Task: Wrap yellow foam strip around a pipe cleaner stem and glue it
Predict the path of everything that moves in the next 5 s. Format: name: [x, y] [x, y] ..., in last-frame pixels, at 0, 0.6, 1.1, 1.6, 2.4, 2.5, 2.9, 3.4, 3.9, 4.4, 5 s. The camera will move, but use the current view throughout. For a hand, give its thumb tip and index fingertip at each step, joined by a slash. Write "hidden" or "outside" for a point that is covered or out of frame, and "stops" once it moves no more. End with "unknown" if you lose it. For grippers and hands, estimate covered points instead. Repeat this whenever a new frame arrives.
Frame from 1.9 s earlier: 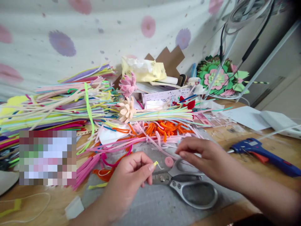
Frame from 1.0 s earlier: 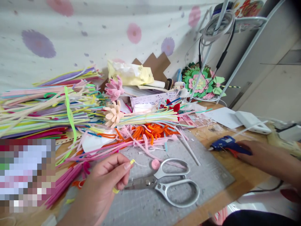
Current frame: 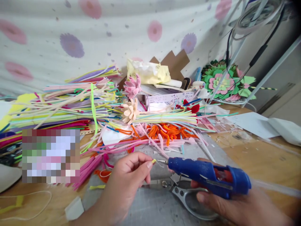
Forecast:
yellow foam strip wrapped on a stem: [153, 161] [154, 163] [155, 163] [155, 163] [155, 164] [156, 165] [161, 170] [159, 170] [160, 171] [160, 172] [160, 169]
blue hot glue gun: [214, 177] [208, 179] [212, 181] [213, 180] [262, 153] [255, 158] stops
short white cord piece: hidden hidden hidden hidden [161, 167] [162, 168] hidden hidden hidden hidden [166, 174]
left hand: [151, 160]/[153, 166] [151, 164]/[155, 169] [153, 165]/[156, 167] [153, 165]/[156, 166] [152, 163]/[154, 170] [153, 164]/[154, 171] [157, 170]/[158, 180] [157, 170]/[158, 180] [157, 171]/[157, 181] [159, 175]/[159, 182] [157, 171]/[158, 178]
right hand: [199, 202]/[192, 185] [192, 193]/[196, 197] [195, 193]/[200, 201] [196, 194]/[194, 191] [254, 152]/[269, 166] [251, 149]/[260, 158] [166, 170]/[155, 175] [163, 169]/[155, 173] [162, 171]/[163, 176] [157, 179]/[165, 175] [163, 166]/[164, 166]

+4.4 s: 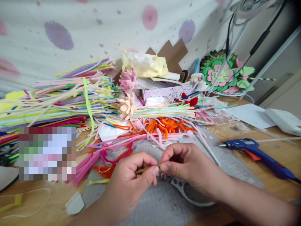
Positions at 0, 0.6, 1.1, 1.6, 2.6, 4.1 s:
yellow foam strip wrapped on a stem: [158, 166] [158, 163] [156, 159] [153, 155] [160, 166] [160, 167]
short white cord piece: hidden [164, 167] [162, 162] [160, 159] hidden hidden
left hand: [157, 168]/[157, 175] [155, 164]/[156, 171] [153, 161]/[154, 169] [151, 156]/[151, 164] [158, 168]/[156, 175] [158, 167]/[156, 176]
right hand: [155, 173]/[163, 168] [161, 159]/[162, 159] [165, 147]/[166, 155] [202, 146]/[203, 153] [164, 165]/[159, 170] [159, 163]/[156, 164]

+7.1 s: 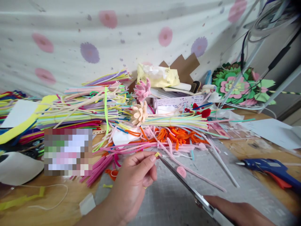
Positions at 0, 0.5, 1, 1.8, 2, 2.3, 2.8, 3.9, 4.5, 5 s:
yellow foam strip wrapped on a stem: [157, 155] [157, 157] [151, 150] [157, 155] [152, 151] [153, 149] [155, 149] stops
silver scissors: hidden hidden [229, 180] [212, 168] stops
left hand: [158, 156]/[160, 161] [160, 158]/[161, 162] [155, 151]/[156, 153] [159, 155]/[162, 157] [157, 151]/[158, 153] [156, 149]/[157, 151] [160, 151]/[156, 157] [160, 151]/[157, 157] [160, 152]/[158, 155] [160, 153]/[159, 153]

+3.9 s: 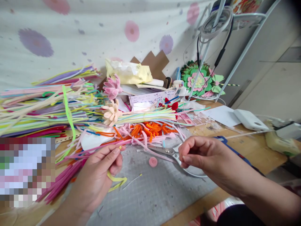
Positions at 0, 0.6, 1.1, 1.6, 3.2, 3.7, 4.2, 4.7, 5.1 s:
yellow foam strip wrapped on a stem: [120, 148] [121, 149] [121, 149] [120, 149] [121, 151] [119, 150] [119, 150] [127, 160] [130, 161]
left hand: [125, 148]/[122, 155] [124, 149]/[124, 153] [125, 151]/[124, 151] [124, 150]/[124, 150] [122, 149]/[124, 152] [119, 149]/[123, 152] [121, 150]/[122, 155] [129, 160]/[129, 169] [130, 162]/[130, 169]
right hand: [181, 159]/[184, 161] [213, 195]/[214, 197] unknown

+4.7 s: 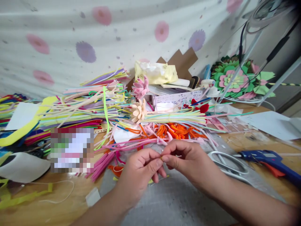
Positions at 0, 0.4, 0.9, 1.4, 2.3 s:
yellow foam strip wrapped on a stem: [161, 158] [163, 159] [158, 153] stops
blue hot glue gun: [267, 159] [267, 159] [267, 159] [251, 162] [216, 167]
left hand: [163, 158]/[163, 167] [163, 160]/[164, 168] [160, 154]/[160, 162] [163, 154]/[161, 161] [160, 152]/[159, 158]

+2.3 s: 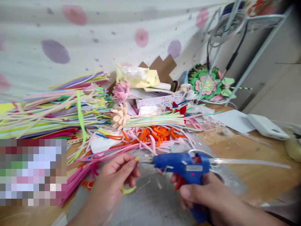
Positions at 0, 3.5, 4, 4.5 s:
yellow foam strip wrapped on a stem: [137, 159] [141, 166] [142, 167] [138, 161]
blue hot glue gun: [188, 168] hidden hidden [211, 148]
left hand: [139, 160]/[138, 166] [139, 167]/[142, 174] [138, 168]/[143, 175] [136, 162]/[137, 170]

